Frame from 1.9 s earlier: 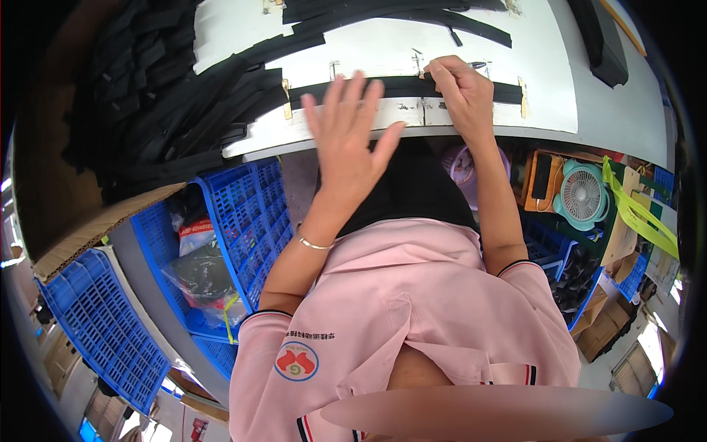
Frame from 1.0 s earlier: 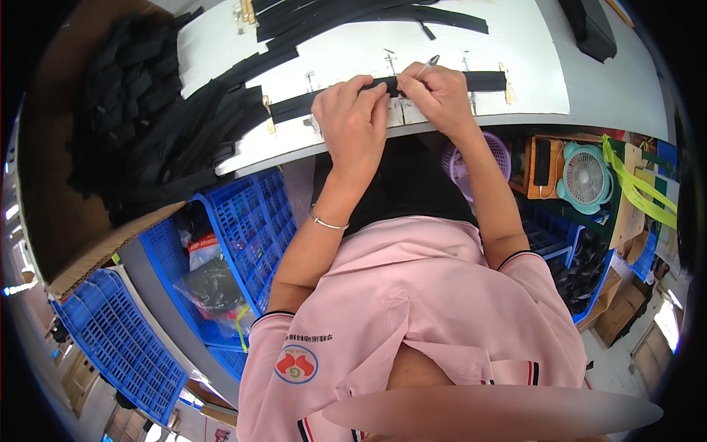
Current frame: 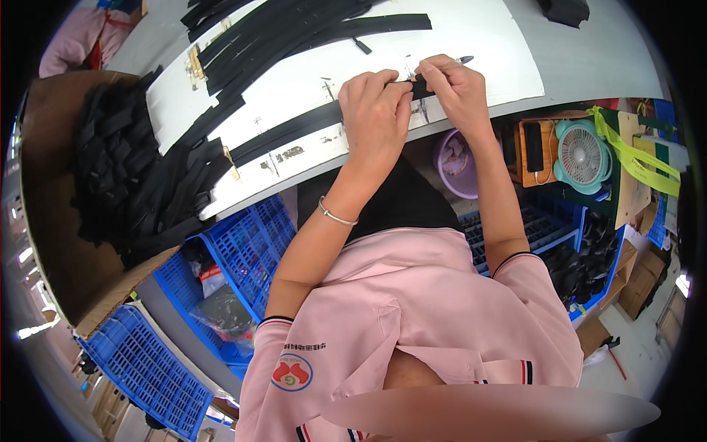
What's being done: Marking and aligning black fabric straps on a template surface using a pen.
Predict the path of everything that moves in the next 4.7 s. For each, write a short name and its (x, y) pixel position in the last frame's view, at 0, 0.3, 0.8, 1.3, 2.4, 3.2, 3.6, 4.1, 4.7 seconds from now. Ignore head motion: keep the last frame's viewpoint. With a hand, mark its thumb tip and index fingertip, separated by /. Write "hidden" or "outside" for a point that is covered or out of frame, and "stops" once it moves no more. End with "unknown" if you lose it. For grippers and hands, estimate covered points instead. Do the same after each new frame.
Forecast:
pen: (447, 66) (449, 68) (460, 72) (425, 53) (465, 110) (311, 97) (297, 105) (298, 110) (318, 105)
black zipper strap: (345, 110) (344, 111) (332, 110) (312, 83) (321, 45) stops
left hand: (408, 97)/(407, 89) (407, 97)/(406, 88) (377, 96)/(373, 82) (223, 108)/(217, 99) (346, 150)/(313, 117) (308, 160)/(268, 142) stops
right hand: (423, 66)/(418, 69) (425, 69)/(421, 74) (434, 71)/(426, 74) (386, 68)/(399, 48) (449, 97)/(449, 81) (283, 109)/(284, 110) (273, 121)/(281, 121) (276, 129)/(280, 128) (291, 122)/(293, 123)

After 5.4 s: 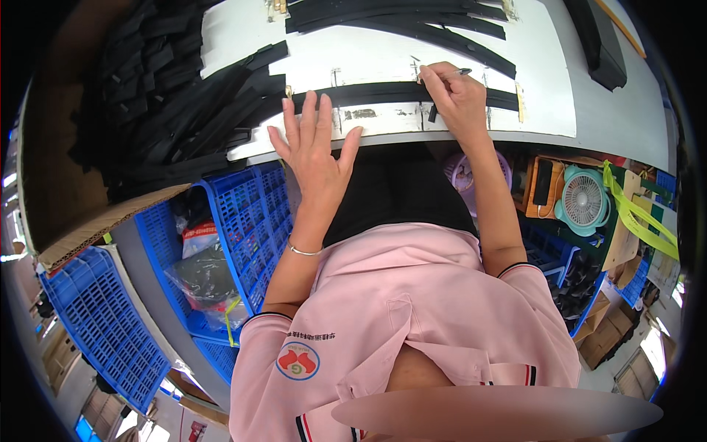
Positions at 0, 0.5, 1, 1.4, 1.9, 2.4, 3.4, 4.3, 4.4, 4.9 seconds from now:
pen: (447, 74) (446, 79) (445, 85) (509, 86) (509, 86) (506, 90) (522, 89) (505, 79) (507, 81) (469, 131)
black zipper strap: (407, 92) (406, 92) (406, 92) (403, 91) (404, 95) (404, 96) (408, 57) (398, 39) (400, 40) (410, 40)
black zipper strap: hidden hidden hidden hidden hidden hidden hidden (226, 100) (277, 100) (372, 123)
left hand: (358, 131)/(327, 101) (408, 101)/(409, 94) (409, 100)/(410, 92) (404, 102)/(406, 94) (465, 103)/(468, 96) (467, 104)/(470, 97) (421, 88)/(419, 68) (323, 75)/(322, 71) (375, 79)/(379, 75) (440, 121)/(456, 109)
right hand: (421, 72)/(423, 77) (421, 71)/(424, 77) (420, 85)/(428, 98) (483, 75)/(473, 80) (491, 76)/(484, 81) (487, 84)/(484, 92) (507, 76)/(497, 68) (494, 70)/(492, 53) (496, 71)/(494, 54) (461, 112)/(465, 94)

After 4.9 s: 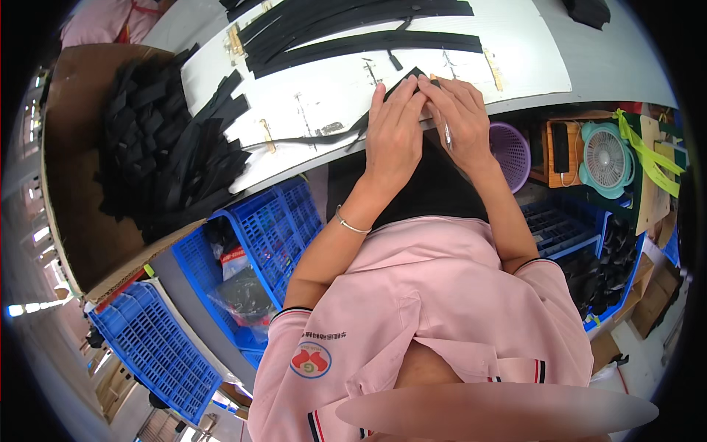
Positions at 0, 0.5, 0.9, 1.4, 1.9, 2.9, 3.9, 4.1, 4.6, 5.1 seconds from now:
pen: (443, 116) (484, 110) (488, 103) (493, 106) (415, 80) (337, 99) (414, 67) (413, 67) (411, 75) (408, 75)
black zipper strap: (345, 134) (377, 98) (386, 94) (387, 92) (374, 94) hidden (374, 96) stops
left hand: (413, 113)/(424, 96) (320, 132)/(328, 110) (353, 145)/(331, 121) (343, 145)/(308, 120) (344, 143)/(305, 115) unknown
right hand: (431, 98)/(427, 79) (478, 91)/(479, 71) (482, 87)/(480, 67) (484, 84)/(482, 65) (383, 76)/(375, 70) (314, 109)/(319, 112) (387, 69)/(386, 75) (381, 71)/(384, 76) (383, 79)/(386, 85) (386, 84)/(389, 92)

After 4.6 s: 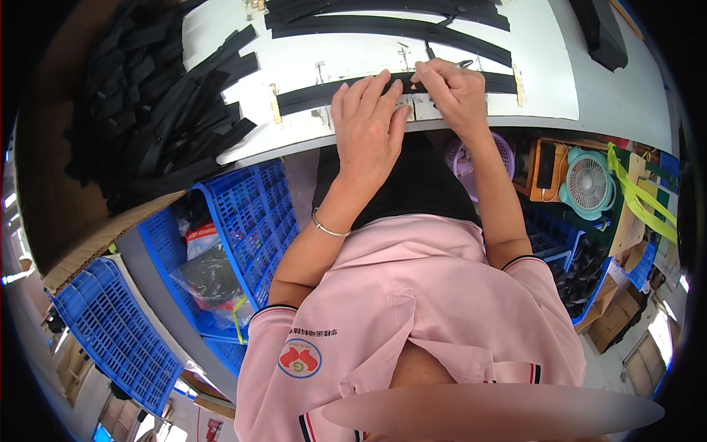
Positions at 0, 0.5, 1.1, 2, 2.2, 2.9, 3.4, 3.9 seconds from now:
pen: (444, 71) (440, 70) (514, 76) (506, 78) (511, 83) (534, 82) (523, 79) (460, 118)
black zipper strap: (398, 83) (398, 82) (401, 84) (400, 85) (395, 84) (395, 39) stops
black zipper strap: hidden hidden hidden hidden hidden hidden (190, 156) (340, 92)
left hand: (405, 110)/(399, 86) (401, 109)/(398, 86) (441, 99)/(439, 80) (463, 89)/(465, 81) (460, 98)/(462, 77) (382, 92)/(377, 71) (282, 101)/(280, 100) (419, 80)/(421, 62)
right hand: (416, 68)/(414, 75) (416, 74)/(415, 83) (493, 61)/(483, 69) (485, 70)/(478, 79) (494, 70)/(483, 80) (516, 62)/(501, 56) (505, 63)/(493, 54) (445, 108)/(451, 80)

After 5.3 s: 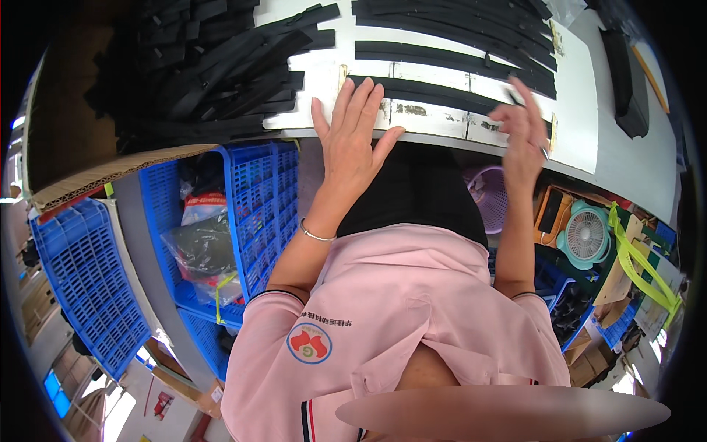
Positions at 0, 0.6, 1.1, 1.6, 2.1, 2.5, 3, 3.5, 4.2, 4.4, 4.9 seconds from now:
pen: (528, 124) (437, 78) (434, 83) (432, 86) (509, 95) (500, 94) (491, 97) (558, 120) (542, 116) (550, 123) (539, 120)
left hand: (397, 130)/(379, 90) (402, 131)/(383, 90) (402, 132)/(382, 90) (400, 131)/(382, 92) (415, 137)/(397, 90) (460, 146)/(455, 106) (453, 142)/(452, 105) (448, 140)/(447, 105) (513, 126)/(512, 113) stops
right hand: (510, 105)/(502, 87) (403, 76)/(402, 76) (401, 81)/(399, 84) (401, 90)/(403, 100) (483, 82)/(475, 85) (475, 84)/(470, 86) (469, 94)/(465, 97) (539, 105)/(528, 106) (525, 103)/(519, 104) (534, 105)/(526, 105) (524, 113)/(518, 114)

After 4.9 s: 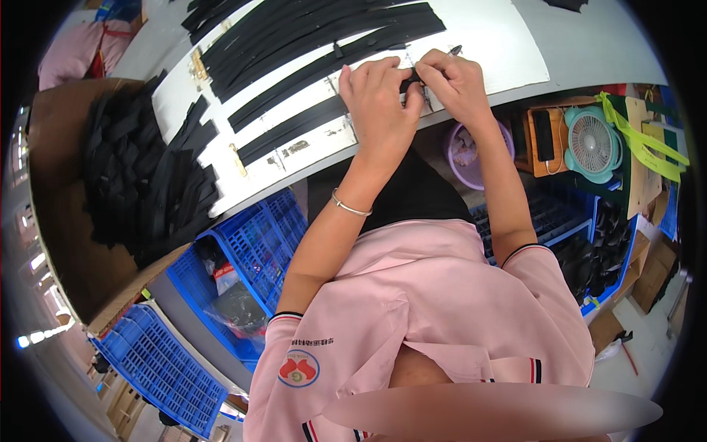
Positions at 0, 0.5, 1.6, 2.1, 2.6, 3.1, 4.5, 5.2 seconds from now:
pen: (442, 62) (481, 59) (455, 100) (470, 103) (477, 95) (318, 95) (328, 96) (366, 109)
black zipper strap: (340, 106) (343, 88) (329, 53) stops
black zipper strap: hidden hidden (263, 138) (339, 103) (343, 102) (331, 105) stops
left hand: (415, 87)/(407, 76) (406, 94)/(391, 65) (352, 98)/(346, 86) (341, 122)/(339, 100) (307, 157)/(278, 135) (310, 154)/(278, 133) (310, 153)/(272, 135) (328, 131)/(311, 114)
right hand: (418, 67)/(417, 70) (461, 52)/(454, 55) (427, 84)/(426, 65) (452, 92)/(450, 69) (463, 83)/(456, 64) (290, 110)/(286, 108) (303, 115)/(305, 118) (344, 105)/(331, 99)

